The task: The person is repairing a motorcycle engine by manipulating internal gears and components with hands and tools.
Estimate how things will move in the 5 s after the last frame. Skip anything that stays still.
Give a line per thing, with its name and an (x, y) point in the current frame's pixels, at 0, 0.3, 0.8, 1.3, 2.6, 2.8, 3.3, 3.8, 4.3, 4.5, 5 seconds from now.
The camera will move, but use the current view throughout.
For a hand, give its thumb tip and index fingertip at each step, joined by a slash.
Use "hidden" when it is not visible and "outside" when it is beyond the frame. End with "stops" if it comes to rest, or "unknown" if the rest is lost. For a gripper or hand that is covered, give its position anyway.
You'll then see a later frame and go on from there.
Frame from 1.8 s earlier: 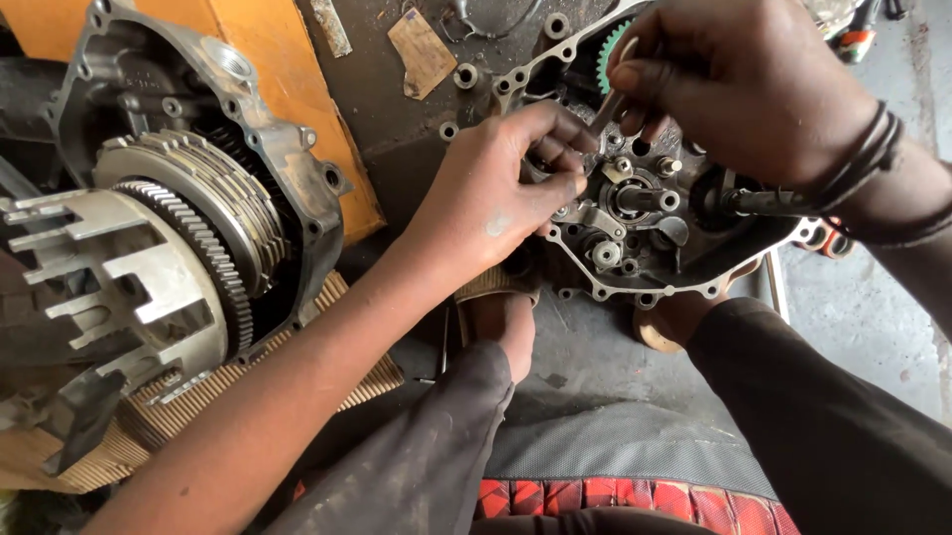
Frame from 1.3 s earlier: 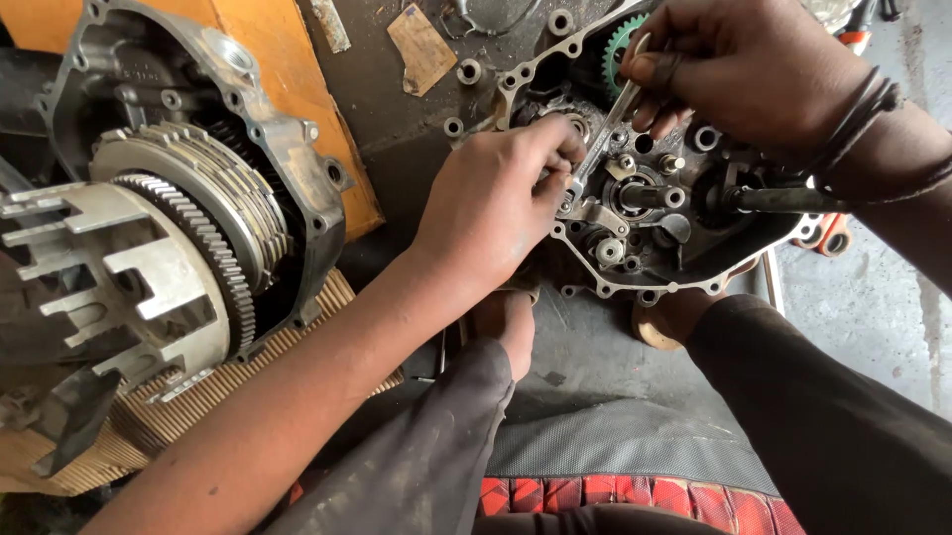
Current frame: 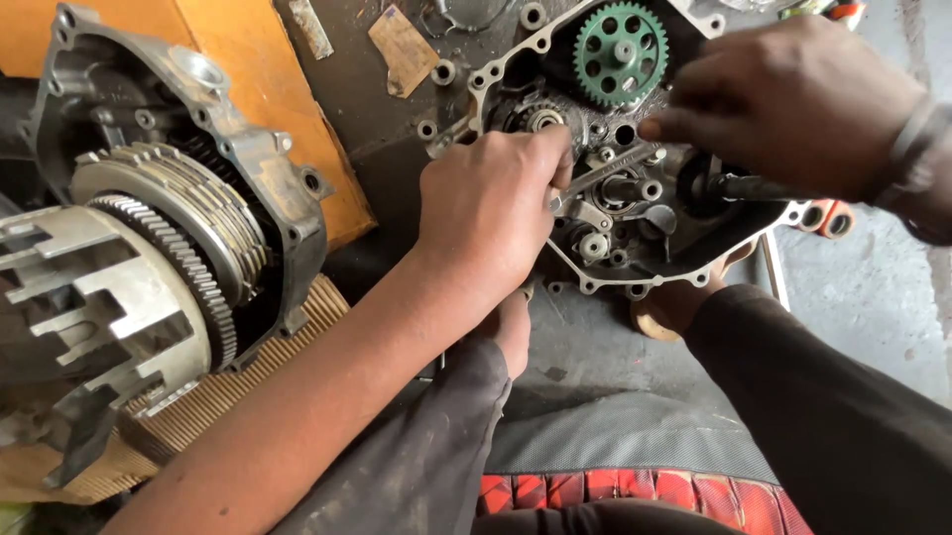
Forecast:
steel open-ended spanner: (617, 165) (625, 204) (610, 231) (634, 112) (609, 122) (605, 127) (603, 134) (623, 182) (622, 186) (622, 175) (627, 156)
left hand: (543, 180)/(553, 171) (560, 180)/(561, 171) (556, 179)/(555, 172) (556, 163)/(558, 148) (548, 165)/(554, 142) (545, 170)/(552, 148) (539, 168)/(554, 161) (537, 180)/(554, 177) (536, 178)/(553, 177) (539, 174)/(556, 175) (542, 172)/(550, 175)
right hand: (650, 128)/(698, 107) (667, 205)/(709, 201) (634, 299)/(650, 295) (704, 54)/(701, 79) (646, 54)/(665, 84) (644, 60)/(678, 67) (638, 81)/(704, 69) (677, 162)/(717, 185) (680, 175)/(718, 202) (676, 163)/(704, 182) (684, 116)/(718, 145)

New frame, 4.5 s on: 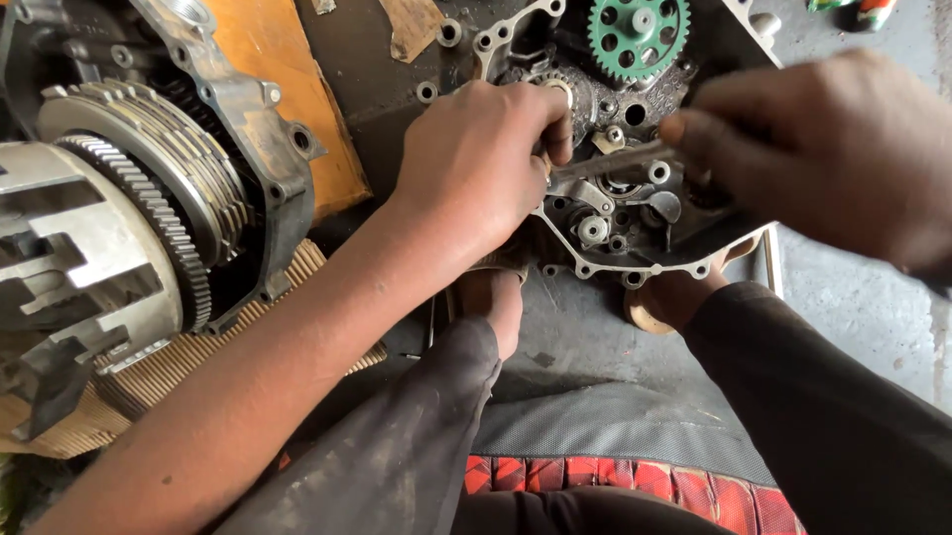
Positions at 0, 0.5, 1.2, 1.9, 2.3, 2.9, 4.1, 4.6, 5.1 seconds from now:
steel open-ended spanner: (622, 158) (628, 139) (633, 151) (611, 129) (603, 121) (591, 76) (584, 99) (589, 112) (595, 126)
left hand: (536, 152)/(553, 154) (540, 151)/(548, 153) (543, 146)/(552, 148) (525, 142)/(531, 141) (520, 152)/(522, 139) (542, 144)/(537, 115) (528, 150)/(534, 153) (529, 149)/(533, 157) (515, 141)/(519, 151)
right hand: (678, 145)/(706, 169) (690, 99)/(723, 132) (681, 126)/(720, 160) unknown

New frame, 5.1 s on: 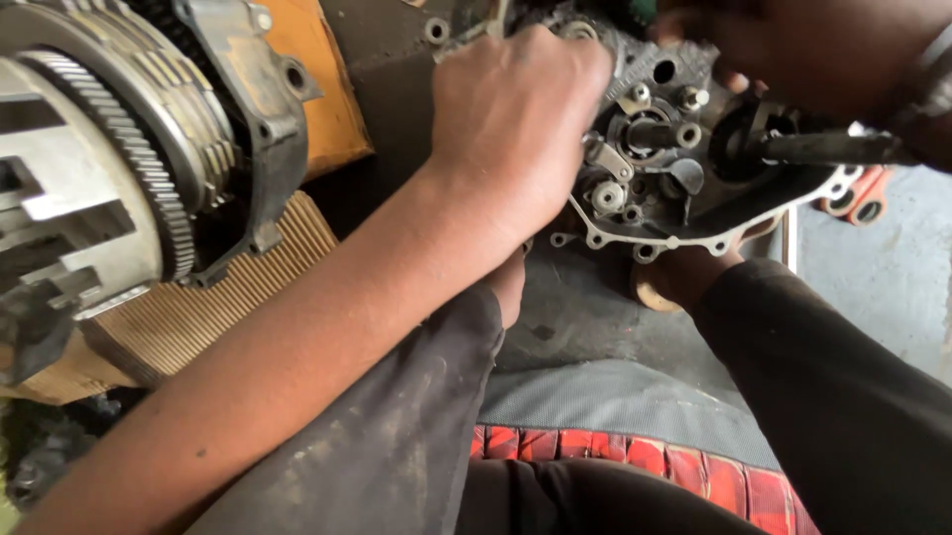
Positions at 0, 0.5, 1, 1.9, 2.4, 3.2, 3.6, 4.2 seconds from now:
steel open-ended spanner: (648, 72) (655, 87) (638, 91) (611, 121) (647, 107) hidden hidden (664, 124)
left hand: (561, 81)/(565, 93) (582, 95)/(589, 91) (591, 89)/(596, 88) (585, 90)/(583, 85) (586, 100)/(598, 97) (632, 156)/(653, 43) (632, 126)/outside (614, 71)/(635, 70)

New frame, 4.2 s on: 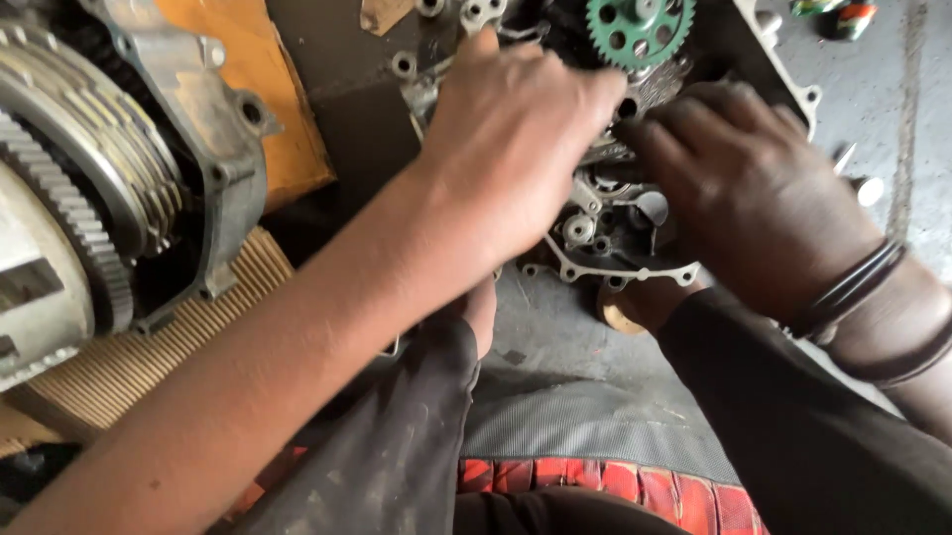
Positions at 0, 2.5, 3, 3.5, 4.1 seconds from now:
steel open-ended spanner: (613, 152) (580, 52) hidden hidden hidden
left hand: (562, 101)/(583, 99) (516, 114)/outside (509, 73)/outside (666, 155)/outside (641, 125)/outside
right hand: (670, 184)/(643, 119) (662, 173)/(580, 9) unknown

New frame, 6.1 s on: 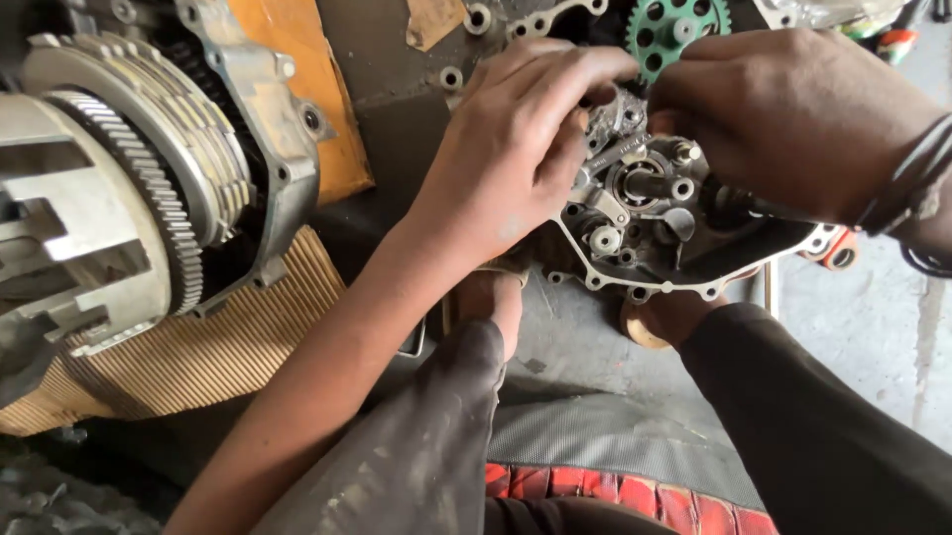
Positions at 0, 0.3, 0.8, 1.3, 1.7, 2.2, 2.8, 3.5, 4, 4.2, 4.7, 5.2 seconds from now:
steel open-ended spanner: (613, 152) (620, 138) (632, 147) (618, 167) (627, 171) (669, 202) (643, 224) (620, 241) (616, 238) (611, 236) (601, 223) (600, 231)
left hand: (574, 112)/(616, 68) (560, 116)/(608, 72) (557, 119)/(607, 80) (559, 124)/(606, 85) (543, 129)/(605, 91) (540, 129)/(611, 88) (557, 126)/(624, 84) (556, 130)/(619, 89) (548, 119)/(592, 96) (544, 129)/(600, 97) (544, 134)/(594, 103) (549, 139)/(603, 105)
right hand: (679, 130)/(674, 107) (664, 118)/(655, 92) (668, 130)/(662, 103) (664, 151)/(655, 136) (691, 174)/(693, 156) (749, 219)/(726, 211) (683, 234)/(667, 218) (645, 259)/(626, 236) (613, 289)/(635, 263) (593, 300)/(622, 263) (612, 256)/(620, 238) (595, 292)/(622, 270)

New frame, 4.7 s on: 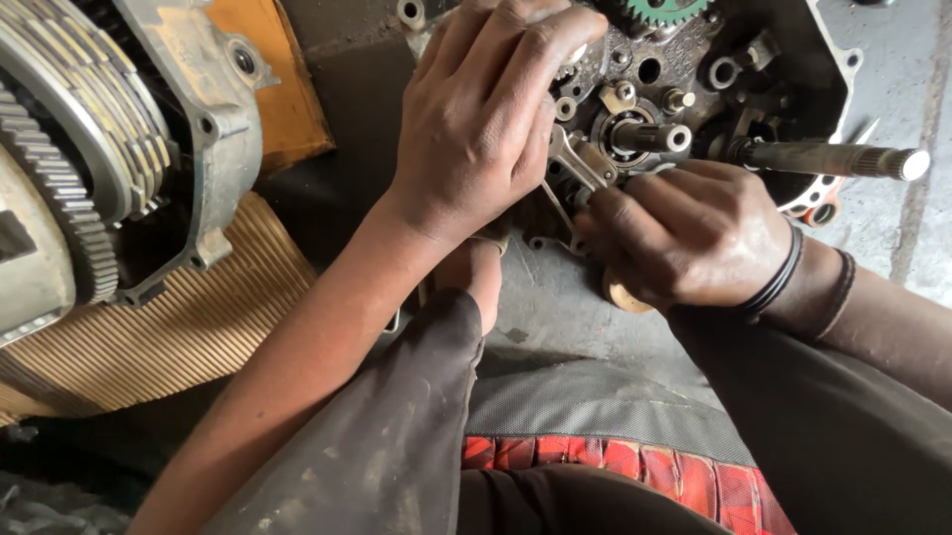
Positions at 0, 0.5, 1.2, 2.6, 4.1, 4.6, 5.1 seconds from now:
steel open-ended spanner: (589, 177) (587, 187) (585, 169) (595, 207) hidden hidden (947, 111)
left hand: (524, 71)/(582, 28) (530, 78)/(593, 30) (541, 69)/(601, 25) (531, 89)/(564, 44) (582, 179)/(631, 14) (572, 111)/(649, 19) (556, 78)/(618, 3)
right hand: (600, 215)/(610, 194) (582, 255)/(612, 229) (580, 245)/(590, 175) (575, 310)/(587, 313) unknown

